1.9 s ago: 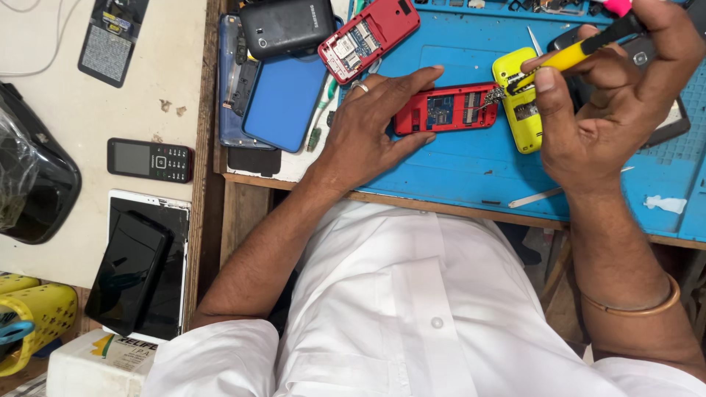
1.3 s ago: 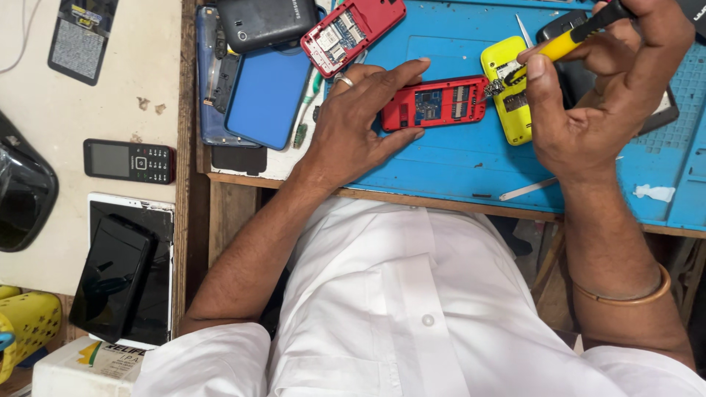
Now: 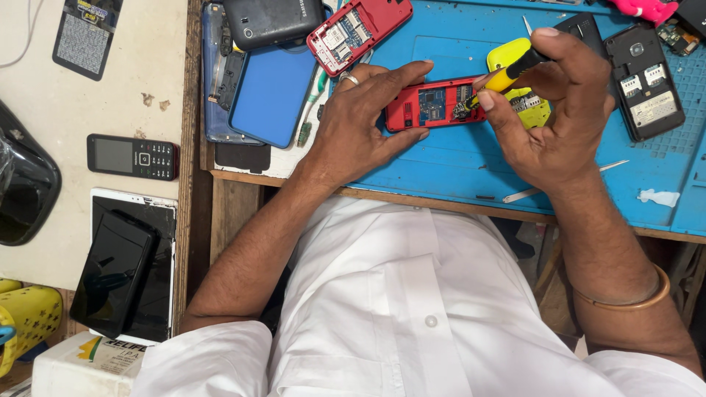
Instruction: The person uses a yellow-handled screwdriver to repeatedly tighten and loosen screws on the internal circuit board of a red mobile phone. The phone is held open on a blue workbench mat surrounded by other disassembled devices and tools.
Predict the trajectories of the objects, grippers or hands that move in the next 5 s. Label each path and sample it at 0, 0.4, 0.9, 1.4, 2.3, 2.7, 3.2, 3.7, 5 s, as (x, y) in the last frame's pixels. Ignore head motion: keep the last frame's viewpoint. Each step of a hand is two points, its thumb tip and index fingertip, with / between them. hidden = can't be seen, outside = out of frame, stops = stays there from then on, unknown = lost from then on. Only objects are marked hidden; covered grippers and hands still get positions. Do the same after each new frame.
yellow and black screwdriver: (504, 78) (502, 81) (480, 104) (479, 99) (451, 132) (445, 134) (438, 127) (483, 89) (505, 72)
right hand: (487, 86)/(545, 42) (482, 92)/(533, 52) (462, 117)/(492, 95) (463, 114)/(496, 83) (446, 140)/(450, 130) (439, 148)/(431, 148) (440, 127)/(446, 115) (471, 105)/(505, 56) (483, 84)/(536, 36)

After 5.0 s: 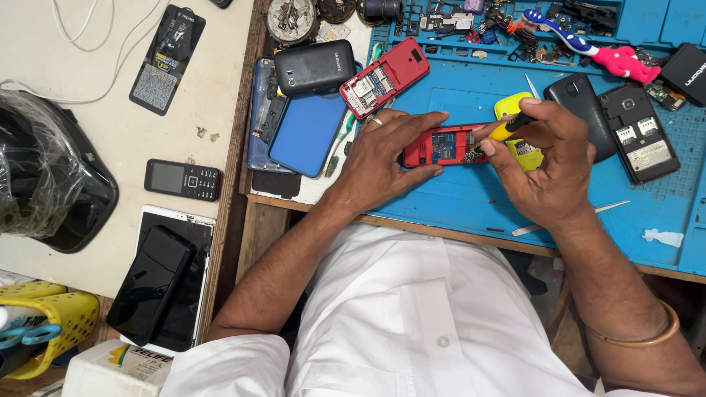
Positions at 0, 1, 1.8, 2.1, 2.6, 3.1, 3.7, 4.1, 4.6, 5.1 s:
yellow and black screwdriver: (504, 131) (471, 162) (484, 155) (483, 152) (482, 147) (483, 147) (482, 145) (490, 135) (519, 123) (499, 136)
right hand: (488, 140)/(526, 105) (460, 173)/(477, 155) (476, 159)/(498, 146) (475, 158)/(501, 140) (464, 155)/(495, 130) (465, 156)/(505, 136) (466, 158)/(503, 133) (482, 149)/(516, 111) (507, 138)/(553, 99) (490, 147)/(525, 108)

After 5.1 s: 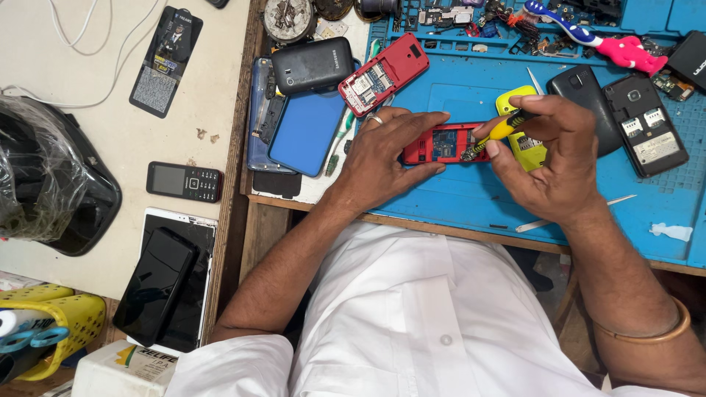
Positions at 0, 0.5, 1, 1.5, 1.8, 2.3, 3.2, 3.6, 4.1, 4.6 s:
yellow and black screwdriver: (503, 129) (499, 129) (475, 150) (477, 143) (475, 145) (479, 139) (482, 131) (478, 133) (485, 126) (475, 138)
left hand: (443, 173)/(444, 116) (440, 175)/(441, 116) (439, 168)/(438, 111) (438, 166)/(439, 110) (436, 164)/(437, 108) stops
right hand: (493, 140)/(530, 101) (487, 144)/(520, 106) (464, 165)/(482, 141) (463, 155)/(492, 133) (463, 156)/(484, 136) (465, 153)/(487, 132) (477, 138)/(505, 115) (471, 143)/(493, 119) (469, 141)/(505, 113) (461, 151)/(491, 128)

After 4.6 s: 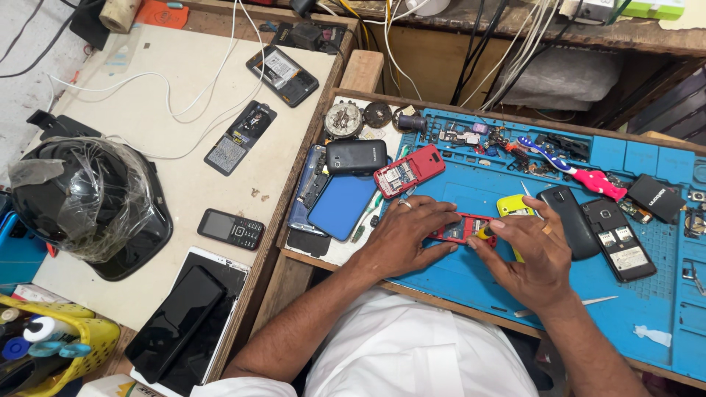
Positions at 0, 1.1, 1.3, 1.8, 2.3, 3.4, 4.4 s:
right hand: (471, 243)/(497, 225) (479, 243)/(493, 225) (481, 242)/(490, 220) (476, 240)/(489, 221) (472, 245)/(492, 228) (470, 248)/(481, 229) (469, 251)/(478, 226)

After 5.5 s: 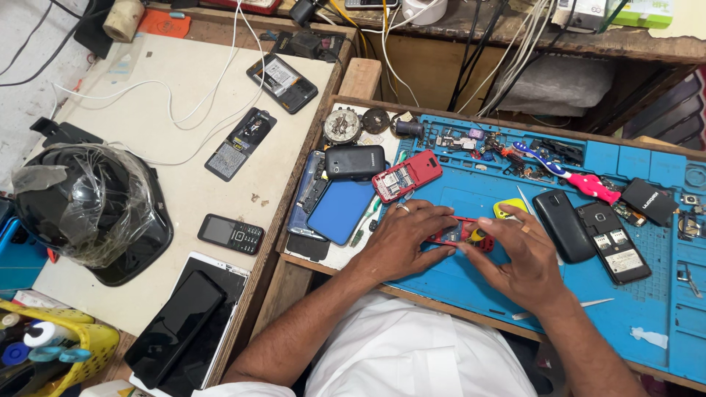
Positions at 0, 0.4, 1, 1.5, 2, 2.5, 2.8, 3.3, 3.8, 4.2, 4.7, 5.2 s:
yellow and black screwdriver: (477, 235) (477, 232) (478, 235) (482, 231) (485, 228) (507, 218) (502, 222) (495, 226) (480, 237) stops
left hand: (450, 253)/(453, 222) (451, 255)/(453, 223) (451, 256)/(452, 224) (451, 257)/(453, 226) (446, 257)/(452, 224) (448, 260)/(455, 211) (452, 262)/(458, 209) (453, 262)/(457, 211) (450, 256)/(454, 206) (447, 257)/(449, 209) stops
right hand: (463, 249)/(482, 221) (465, 250)/(482, 221) (465, 250)/(488, 224) (468, 249)/(494, 222) (478, 248)/(502, 212) (489, 232)/(531, 199) (485, 237)/(525, 202) (479, 240)/(514, 206) (473, 245)/(493, 225) (466, 247)/(485, 227) (464, 251)/(488, 224) (463, 248)/(488, 222)

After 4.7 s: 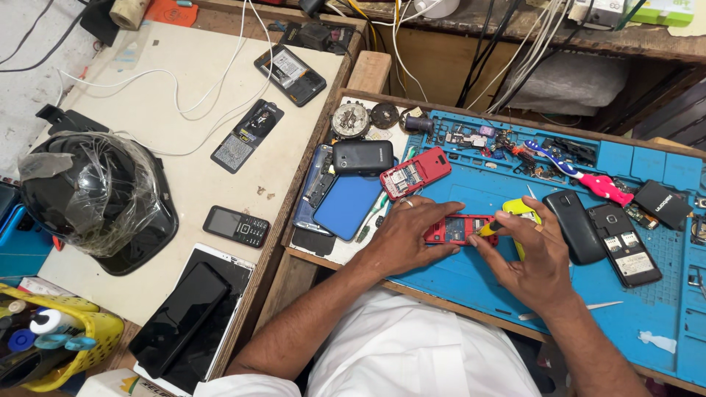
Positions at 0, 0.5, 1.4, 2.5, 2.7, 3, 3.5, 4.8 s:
right hand: (473, 244)/(500, 218) (472, 241)/(500, 215) (472, 244)/(489, 217) (473, 243)/(492, 216) (473, 241)/(498, 213) (477, 242)/(498, 214) (474, 242)/(498, 210) (476, 236)/(503, 198)

